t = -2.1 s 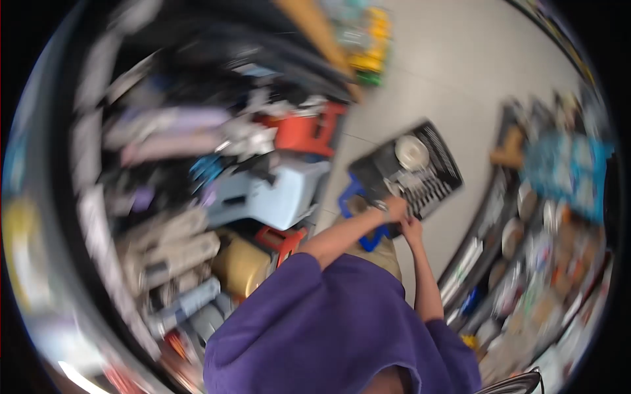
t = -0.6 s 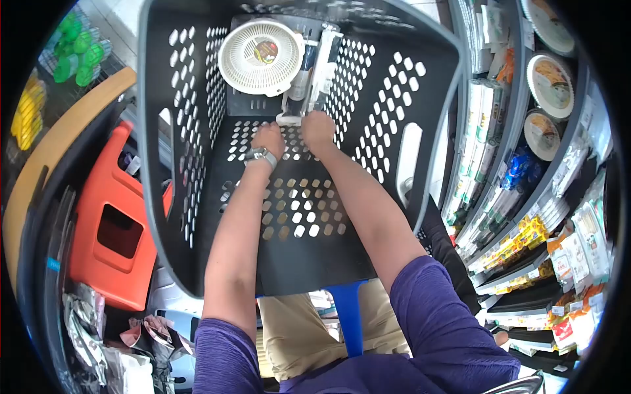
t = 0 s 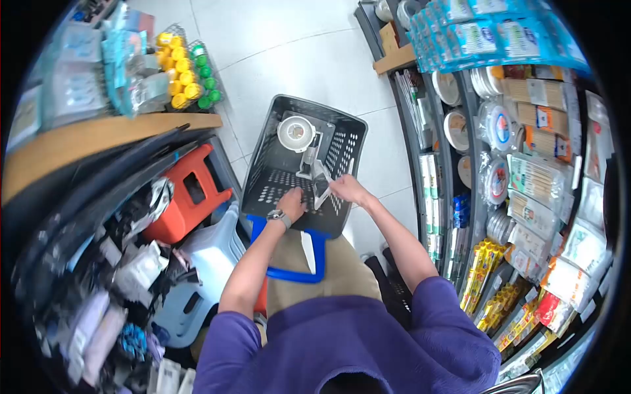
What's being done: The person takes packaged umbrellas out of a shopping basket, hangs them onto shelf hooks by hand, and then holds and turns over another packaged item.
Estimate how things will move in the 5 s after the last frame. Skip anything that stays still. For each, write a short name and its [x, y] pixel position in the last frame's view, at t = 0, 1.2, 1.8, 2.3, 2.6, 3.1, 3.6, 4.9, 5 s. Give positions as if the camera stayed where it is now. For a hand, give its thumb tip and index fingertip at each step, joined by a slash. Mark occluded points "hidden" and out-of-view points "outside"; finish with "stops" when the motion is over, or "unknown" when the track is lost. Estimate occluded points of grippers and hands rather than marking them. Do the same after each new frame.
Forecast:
dark folded umbrella in cream pouch: [320, 184] outside outside outside outside outside outside outside outside
left hand: [302, 203]/[302, 193] outside outside outside outside outside outside outside outside

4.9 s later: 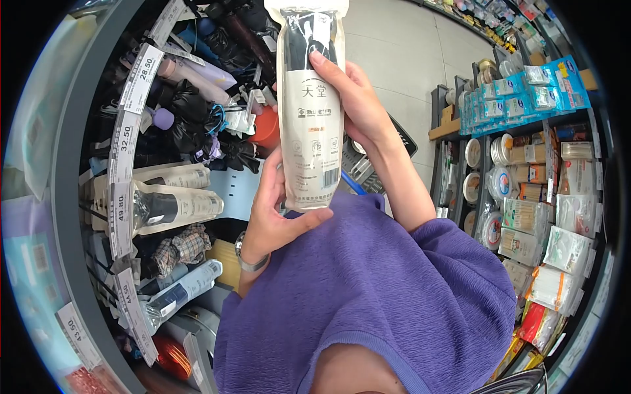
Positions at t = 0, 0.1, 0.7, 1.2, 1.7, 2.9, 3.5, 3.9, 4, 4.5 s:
dark folded umbrella in cream pouch: [313, 101] [311, 103] [307, 109] [307, 108] [302, 105] [221, 185] [230, 208] [223, 214] [221, 213] [259, 155]
left hand: [331, 217]/[292, 140] [331, 211]/[292, 142] [311, 182]/[304, 160] [308, 179]/[305, 157] [313, 183]/[308, 161] [228, 185]/[209, 188] [226, 210]/[206, 200] [222, 214]/[193, 203] [224, 212]/[192, 204] [276, 216]/[241, 174]
right hand: [314, 56]/[295, 71] [316, 57]/[294, 70] [317, 62]/[295, 71] [312, 59]/[293, 74] [309, 65]/[291, 76] [254, 206]/[237, 169] [237, 197]/[215, 158] [199, 180]/[192, 182] [197, 178]/[190, 180] [249, 70]/[249, 70]

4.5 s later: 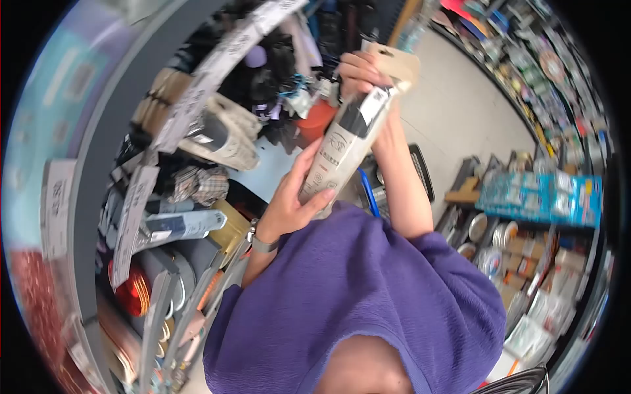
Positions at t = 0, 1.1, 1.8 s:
dark folded umbrella in cream pouch: [350, 133] [367, 147] [340, 139]
left hand: [335, 192]/[321, 141] [357, 221]/[339, 142] [330, 214]/[311, 135]
right hand: [380, 63]/[377, 64] [390, 59]/[377, 76] [368, 49]/[353, 68]

